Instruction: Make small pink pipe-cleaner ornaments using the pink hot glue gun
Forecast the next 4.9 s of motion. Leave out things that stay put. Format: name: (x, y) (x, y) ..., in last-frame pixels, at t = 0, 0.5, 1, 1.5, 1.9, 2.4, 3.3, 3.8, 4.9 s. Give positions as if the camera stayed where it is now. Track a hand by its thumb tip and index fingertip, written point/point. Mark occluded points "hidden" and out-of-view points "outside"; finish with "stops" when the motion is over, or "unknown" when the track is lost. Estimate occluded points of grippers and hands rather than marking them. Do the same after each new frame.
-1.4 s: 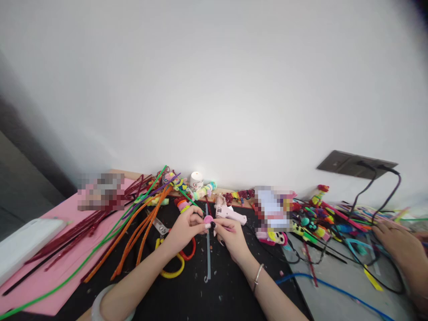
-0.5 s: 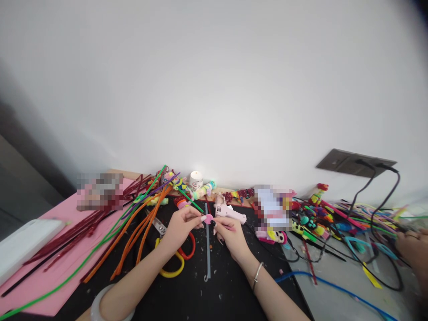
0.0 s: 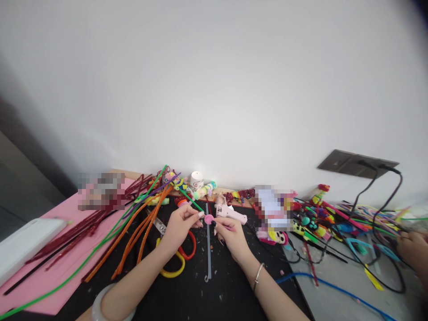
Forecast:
pink pipe-cleaner coil: (209, 218) (210, 217) (210, 218) (210, 217) (210, 217) (210, 218) (209, 218) (208, 219) (213, 238)
left hand: (207, 213)/(198, 217) (197, 202)/(193, 206) (193, 198)/(187, 216) (198, 201)/(190, 214) (206, 213)/(203, 213) (199, 208)/(198, 207) (205, 215)/(207, 208) (210, 221)/(209, 218) (218, 237)/(212, 236)
right hand: (211, 222)/(208, 228) (212, 220)/(209, 225) (212, 220)/(209, 227) (212, 220)/(209, 224) (212, 220)/(209, 225) (212, 220)/(210, 226) (211, 222)/(209, 227) (212, 222)/(212, 227) (218, 217)/(224, 233)

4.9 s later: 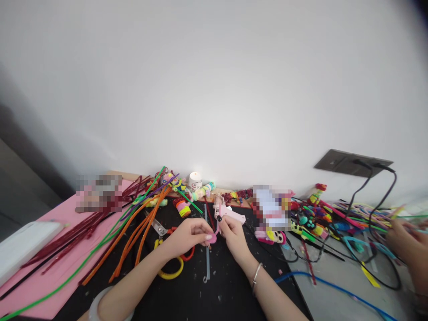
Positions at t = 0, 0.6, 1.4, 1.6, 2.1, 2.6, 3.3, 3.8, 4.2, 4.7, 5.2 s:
pink pipe-cleaner coil: (212, 238) (202, 215) (201, 213) (201, 213) (201, 212) (199, 210) (200, 212) stops
left hand: (217, 238)/(211, 237) (205, 213)/(197, 210) (205, 212)/(198, 210) (205, 213)/(198, 210) (204, 212)/(197, 210) (201, 210)/(195, 208) (201, 211)/(197, 209) (202, 212)/(199, 210) stops
right hand: (217, 217)/(224, 233) (229, 219)/(228, 207) (221, 220)/(223, 217) (222, 220)/(223, 216) (221, 220)/(222, 217) (221, 221)/(222, 217) (221, 220)/(223, 216) (222, 220)/(224, 218) (222, 219)/(223, 217) (223, 218)/(223, 215) (227, 215)/(224, 204)

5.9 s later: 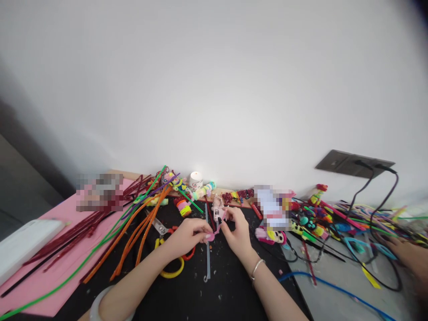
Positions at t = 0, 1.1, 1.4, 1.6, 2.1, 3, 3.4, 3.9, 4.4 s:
pink pipe-cleaner coil: (211, 236) (202, 214) (201, 213) (202, 214) (205, 216) (207, 217) stops
left hand: (209, 236)/(211, 239) (205, 214)/(200, 209) (205, 212)/(199, 208) (206, 212)/(200, 209) (208, 217)/(202, 211) (209, 222)/(205, 223) (208, 224)/(206, 223) (208, 226)/(204, 226) (208, 227)/(204, 227)
right hand: (224, 219)/(222, 212) (218, 221)/(217, 229) (215, 224)/(212, 230) (214, 225)/(209, 230) (212, 227)/(205, 231) (212, 225)/(206, 230) (212, 225)/(206, 229) (211, 225)/(206, 231) (210, 226)/(207, 226)

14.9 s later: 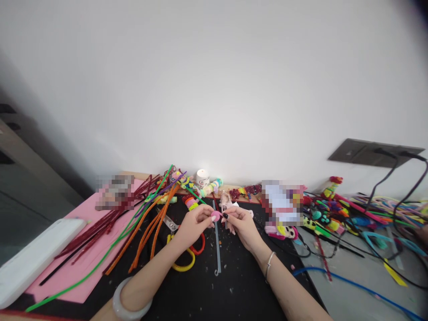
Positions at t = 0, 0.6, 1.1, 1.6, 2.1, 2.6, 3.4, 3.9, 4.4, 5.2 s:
pink pipe-cleaner coil: (216, 215) (214, 214) (213, 215) (216, 227) (212, 214) (207, 209) (206, 208) (206, 208) (204, 206) (201, 203)
left hand: (219, 217)/(215, 215) (216, 218)/(212, 209) (218, 218)/(214, 212) (224, 227)/(217, 225) (219, 215)/(210, 211) (212, 207)/(206, 206) (211, 206)/(205, 205) (212, 206)/(206, 205) (210, 205)/(203, 203) (206, 202)/(199, 200)
right hand: (223, 215)/(223, 215) (220, 216)/(223, 219) (221, 216)/(223, 220) (228, 211)/(231, 218) (240, 209)/(238, 203) (234, 209)/(232, 204) (226, 218)/(235, 220) (226, 217)/(233, 218) (226, 217)/(232, 218) (225, 221)/(224, 218)

